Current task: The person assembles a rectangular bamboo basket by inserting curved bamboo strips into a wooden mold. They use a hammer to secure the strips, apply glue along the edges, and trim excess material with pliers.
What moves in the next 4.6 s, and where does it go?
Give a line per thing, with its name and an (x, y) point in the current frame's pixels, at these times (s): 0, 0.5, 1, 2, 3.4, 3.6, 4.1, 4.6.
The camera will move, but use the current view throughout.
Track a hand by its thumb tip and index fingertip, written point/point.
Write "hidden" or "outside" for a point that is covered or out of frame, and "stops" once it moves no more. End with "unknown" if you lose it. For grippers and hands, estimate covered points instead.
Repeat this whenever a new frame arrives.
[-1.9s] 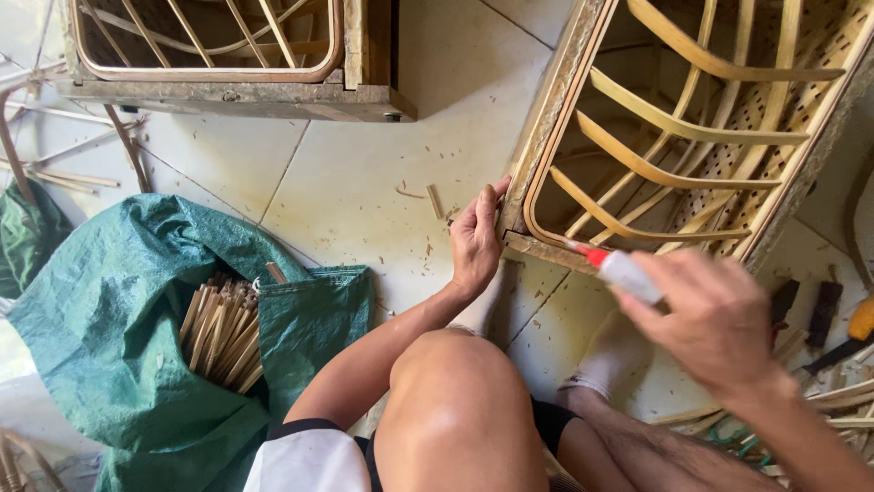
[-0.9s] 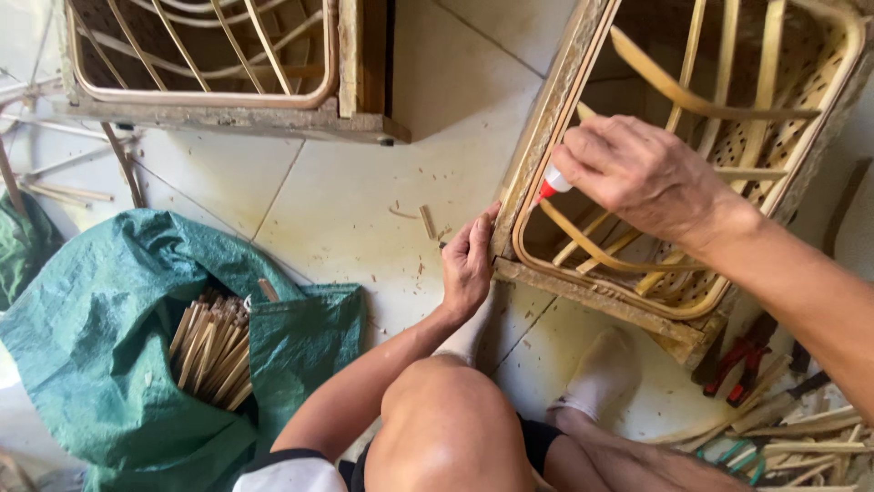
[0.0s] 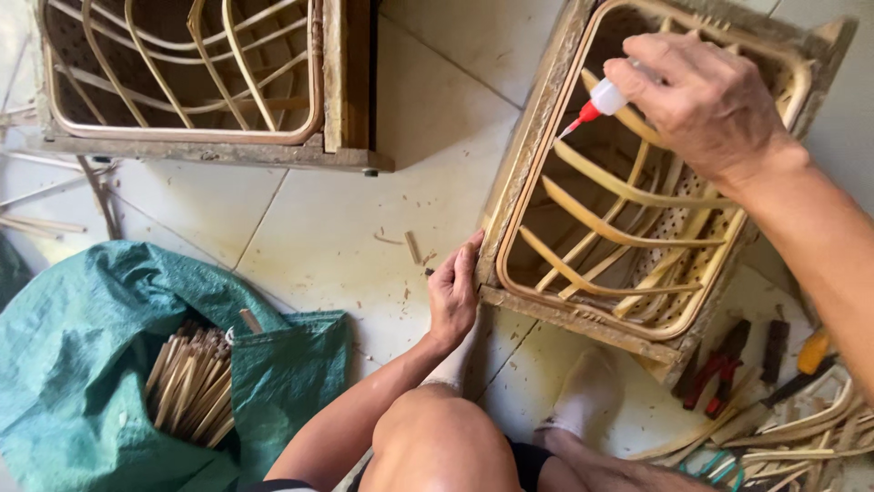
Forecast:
small white glue bottle with red nozzle: (609, 96) (597, 80) (631, 14) outside (718, 25) (745, 32) (764, 48) (791, 63)
right hand: (616, 87)/(614, 70) (622, 60)/(608, 50) outside outside (723, 41)/(740, 23) (740, 49)/(763, 19) (767, 62)/(789, 37) (793, 86)/(816, 59)

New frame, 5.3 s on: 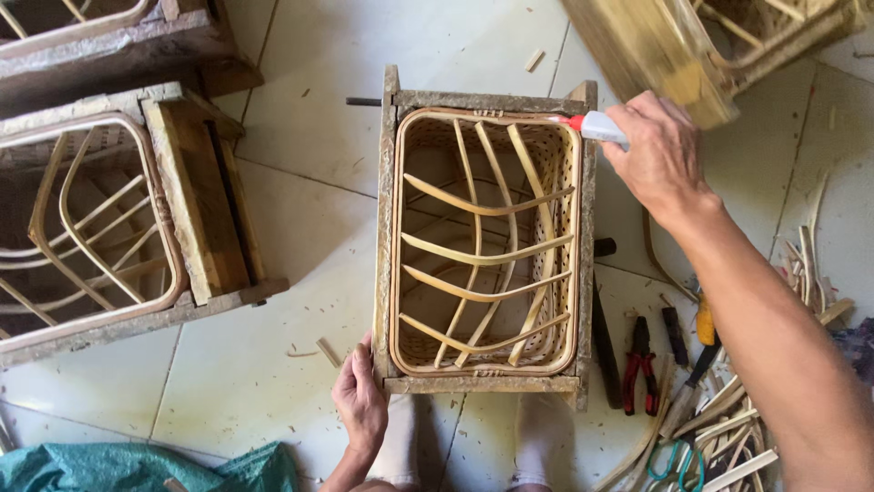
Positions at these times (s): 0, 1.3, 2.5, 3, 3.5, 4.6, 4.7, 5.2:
small white glue bottle with red nozzle: (601, 127) (604, 174) (595, 219) (592, 210) (592, 256) (589, 348) (590, 346) (584, 402)
right hand: (605, 138)/(612, 122) (602, 183)/(598, 181) (600, 222)/(586, 231) (598, 213)/(585, 224) (599, 254)/(584, 267) (598, 352)/(580, 360) (598, 349)/(580, 357) (591, 404)/(574, 407)

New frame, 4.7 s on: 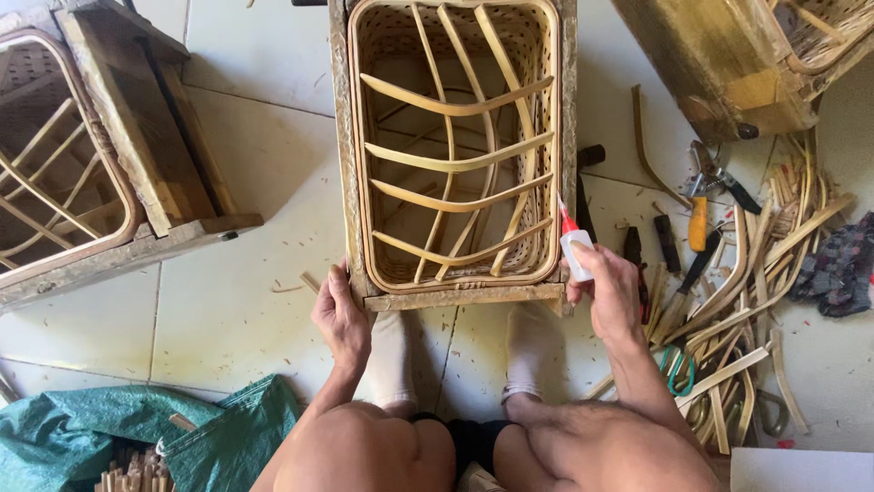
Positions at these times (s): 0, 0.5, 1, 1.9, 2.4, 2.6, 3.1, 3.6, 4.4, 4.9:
small white glue bottle with red nozzle: (578, 249) (574, 308) (607, 301) (575, 296) (549, 292) (548, 293) (523, 292) (499, 297) (481, 269) (371, 218)
left hand: (334, 274)/(350, 259) (332, 276)/(350, 259) (410, 315)/(346, 255) (413, 312)/(351, 247) (406, 301)/(355, 242) (403, 304)/(352, 241) (398, 308)/(349, 242) (402, 318)/(345, 244) (407, 321)/(344, 244) (397, 294)/(348, 246)
right hand: (585, 249)/(568, 263) (580, 307)/(565, 314) (605, 321)/(619, 283) (583, 316)/(585, 282) (561, 311)/(557, 279) (555, 311)/(553, 277) (534, 308)/(527, 278) (510, 316)/(504, 282) (493, 289)/(480, 254) (380, 203)/(351, 195)

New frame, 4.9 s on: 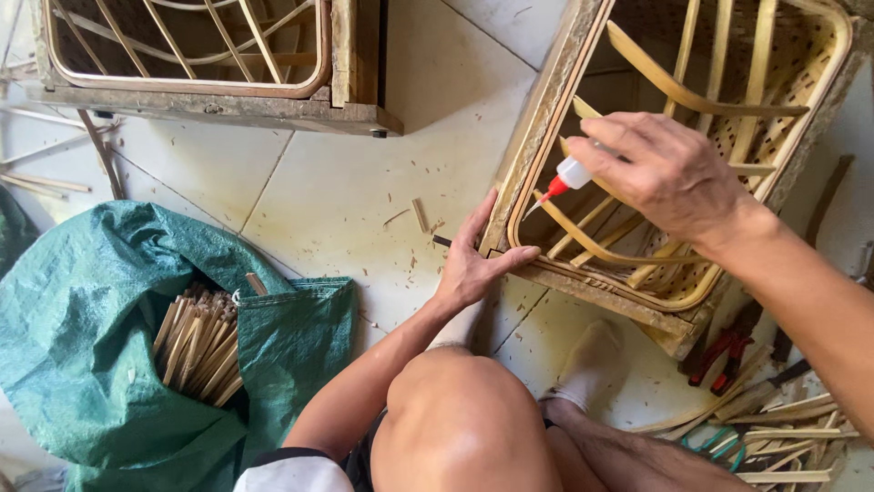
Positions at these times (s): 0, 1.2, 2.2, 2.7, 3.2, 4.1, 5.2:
small white glue bottle with red nozzle: (575, 171) (590, 98) outside outside outside (821, 17) outside
left hand: (532, 254)/(494, 188) (520, 235)/(490, 188) (476, 217)/(493, 194) (479, 217)/(495, 194) (476, 215)/(493, 193) (478, 213)/(492, 190) (471, 216)/(482, 197)
right hand: (591, 160)/(572, 139) (606, 74)/(602, 57) outside outside (745, 4)/outside (813, 41)/(847, 5) (850, 103)/(856, 99)

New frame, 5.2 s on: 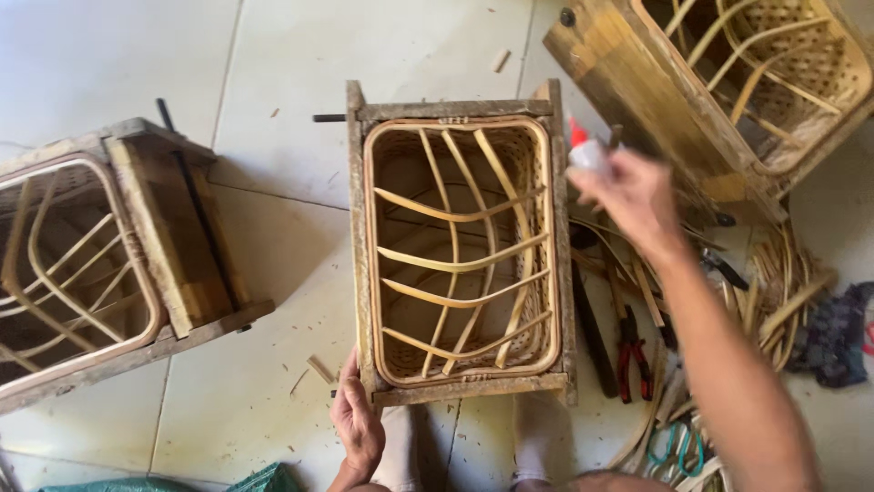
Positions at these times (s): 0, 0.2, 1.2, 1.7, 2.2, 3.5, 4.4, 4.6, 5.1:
small white glue bottle with red nozzle: (587, 154) (579, 202) (579, 241) (567, 233) (572, 287) (605, 434) (599, 388) (606, 393) (564, 405)
left hand: (349, 379)/(359, 349) (347, 381)/(359, 349) (347, 378)/(360, 345) (351, 378)/(361, 346) (349, 379)/(362, 345) (284, 405)/(321, 407) (405, 447)/(386, 467) stops
right hand: (581, 178)/(587, 169) (583, 204)/(565, 212) (585, 236)/(568, 246) (571, 232)/(562, 246) (577, 287)/(565, 297) (597, 450)/(603, 423) (614, 393)/(607, 368) (617, 406)/(611, 376) (578, 420)/(575, 388)

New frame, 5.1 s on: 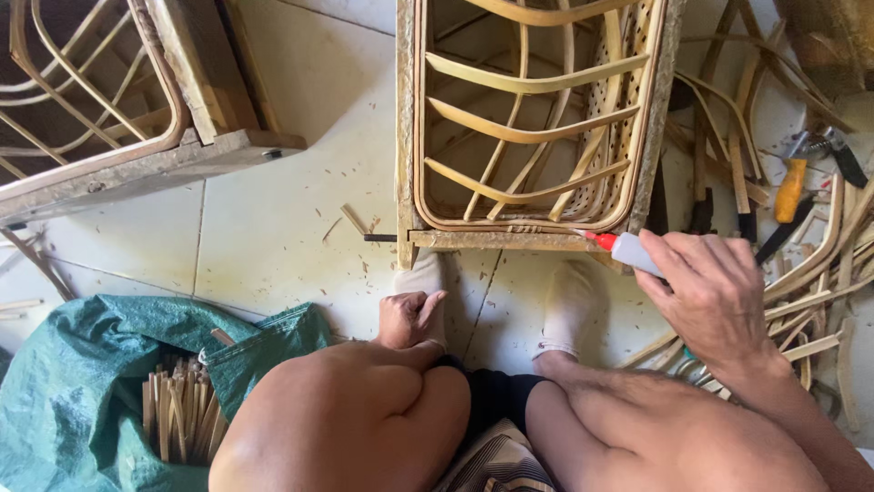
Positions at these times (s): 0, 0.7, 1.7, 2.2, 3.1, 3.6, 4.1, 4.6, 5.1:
small white glue bottle with red nozzle: (632, 250) (587, 236) (700, 317) (717, 290) (747, 241) stops
wooden mold holding a bamboo basket: (533, 79) (533, 79) (533, 79) (533, 79) (513, 67) (557, 78) (487, 82) (477, 105) (444, 68)
wooden mold holding a bamboo basket: (75, 68) (75, 68) (75, 68) (75, 68) (75, 68) outside outside stops
left hand: (442, 297)/(421, 312) (421, 306)/(400, 306) (386, 278)/(361, 254) (393, 277)/(356, 244) (55, 179)/(66, 197) (29, 75)/(55, 152) (272, 144)/(252, 114) (344, 276)/(338, 247) (350, 231)/(333, 210)
right hand: (641, 275)/(649, 235) (597, 258)/(597, 220) (682, 331)/(692, 316) unknown

